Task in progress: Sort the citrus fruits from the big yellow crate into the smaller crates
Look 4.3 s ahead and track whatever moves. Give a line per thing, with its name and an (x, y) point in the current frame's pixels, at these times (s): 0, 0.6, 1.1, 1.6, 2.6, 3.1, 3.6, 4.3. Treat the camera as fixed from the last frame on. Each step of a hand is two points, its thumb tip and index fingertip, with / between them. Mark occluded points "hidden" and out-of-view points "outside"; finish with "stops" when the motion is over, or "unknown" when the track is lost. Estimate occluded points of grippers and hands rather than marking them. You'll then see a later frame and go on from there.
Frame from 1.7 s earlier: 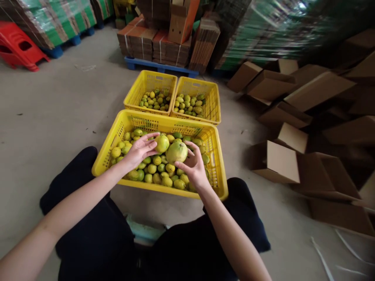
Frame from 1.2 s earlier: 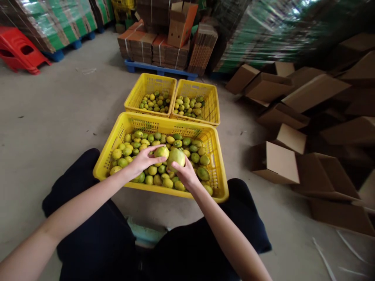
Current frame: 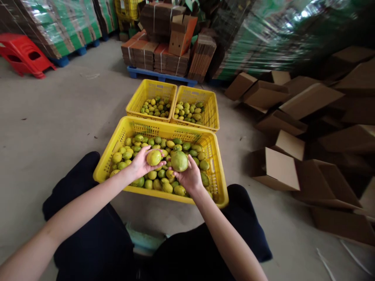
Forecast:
small yellow lemon: (154, 158) (154, 154) (157, 149) (149, 151) (150, 150) (148, 162) (148, 155) (156, 186)
large pale green citrus: (179, 162) (182, 159) (183, 157) (185, 165) (183, 162) (187, 173) (184, 168) (188, 164)
left hand: (152, 147)/(161, 148) (150, 147)/(163, 156) (160, 159)/(155, 142) (152, 145)/(154, 144) (147, 141)/(158, 143) (151, 140)/(152, 159) (146, 141)/(153, 147) (165, 181)/(162, 188)
right hand: (185, 154)/(176, 154) (191, 152)/(179, 156) (174, 164)/(191, 151) (195, 161)/(181, 155) (193, 154)/(183, 152) (193, 161)/(180, 164) (193, 152)/(181, 158) (193, 156)/(190, 158)

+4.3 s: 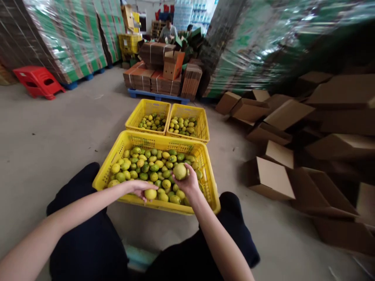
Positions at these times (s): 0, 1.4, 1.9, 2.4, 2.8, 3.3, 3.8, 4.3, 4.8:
large bumpy green citrus: hidden hidden hidden hidden (177, 167) (186, 170) (176, 168) (160, 171) (166, 165)
bright yellow lemon: hidden (140, 163) (140, 163) (140, 163) (140, 163) (140, 163) (143, 159) (143, 154) (153, 161)
left hand: (159, 189)/(156, 195) (144, 192)/(143, 189) (142, 184)/(141, 182) (142, 186)/(138, 181) (159, 148)/(159, 153) (138, 171)/(140, 170) (141, 164)/(144, 154) (145, 163)/(146, 149) (154, 170)/(157, 154)

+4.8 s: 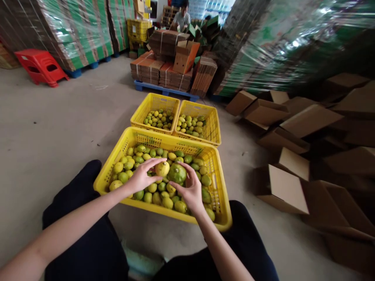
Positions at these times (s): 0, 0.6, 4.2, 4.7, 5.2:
large bumpy green citrus: (177, 174) (183, 184) hidden hidden hidden
bright yellow lemon: (162, 168) (163, 180) (148, 165) (146, 167) (150, 170)
left hand: (162, 178)/(167, 161) (157, 176)/(165, 183) (149, 164)/(154, 162) (148, 166)/(153, 163) (146, 177)/(150, 163)
right hand: (169, 183)/(179, 165) (195, 175)/(174, 183) unknown

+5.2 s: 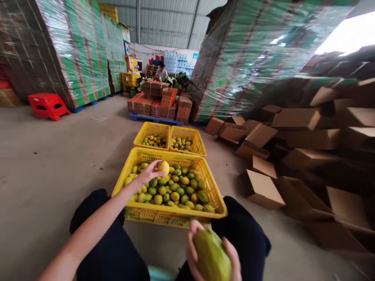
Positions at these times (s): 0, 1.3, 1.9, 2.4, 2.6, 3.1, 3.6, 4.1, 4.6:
left hand: (162, 172)/(162, 164) (169, 174)/(166, 165) (172, 175)/(165, 169) (169, 168)/(166, 163) (166, 166)/(165, 165) (173, 165)/(166, 165) (170, 169)/(165, 169) (170, 161)/(166, 157) (155, 160)/(158, 155)

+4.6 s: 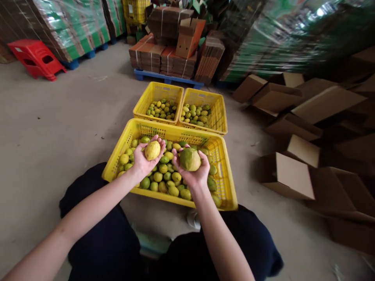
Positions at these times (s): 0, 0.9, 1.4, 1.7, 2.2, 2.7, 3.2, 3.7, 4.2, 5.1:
large bumpy green citrus: (190, 159) (182, 166) (184, 167) (183, 167) (178, 159) (178, 160) (179, 159) (178, 158) (179, 156) (187, 149)
bright yellow lemon: (152, 150) (158, 159) (159, 161) (159, 160) (160, 156) (158, 156) (158, 156) (158, 153) (161, 150) (170, 141)
left hand: (150, 143)/(155, 135) (157, 149)/(164, 143) (158, 148)/(165, 144) (158, 148)/(162, 146) (157, 150)/(160, 148) (156, 150)/(159, 149) (154, 149)/(162, 148) (155, 150)/(162, 148) (159, 146)/(163, 145) (166, 148)/(164, 137)
right hand: (197, 150)/(186, 147) (189, 154)/(185, 152) (190, 155)/(187, 153) (189, 155)/(186, 153) (185, 157)/(182, 152) (184, 157)/(182, 153) (186, 154)/(180, 152) (184, 153)/(176, 151) (185, 151)/(182, 148) (193, 150)/(192, 144)

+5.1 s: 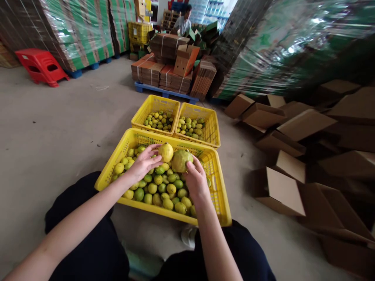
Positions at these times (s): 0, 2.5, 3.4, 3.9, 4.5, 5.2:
large bumpy green citrus: (182, 161) (203, 123) hidden hidden hidden hidden
left hand: (162, 159)/(160, 148) (146, 188)/(146, 193) (148, 190)/(145, 194) (148, 191)/(145, 196) (148, 196)/(148, 198) (149, 166)/(151, 164)
right hand: (187, 162)/(187, 156) (212, 129)/(210, 129) unknown

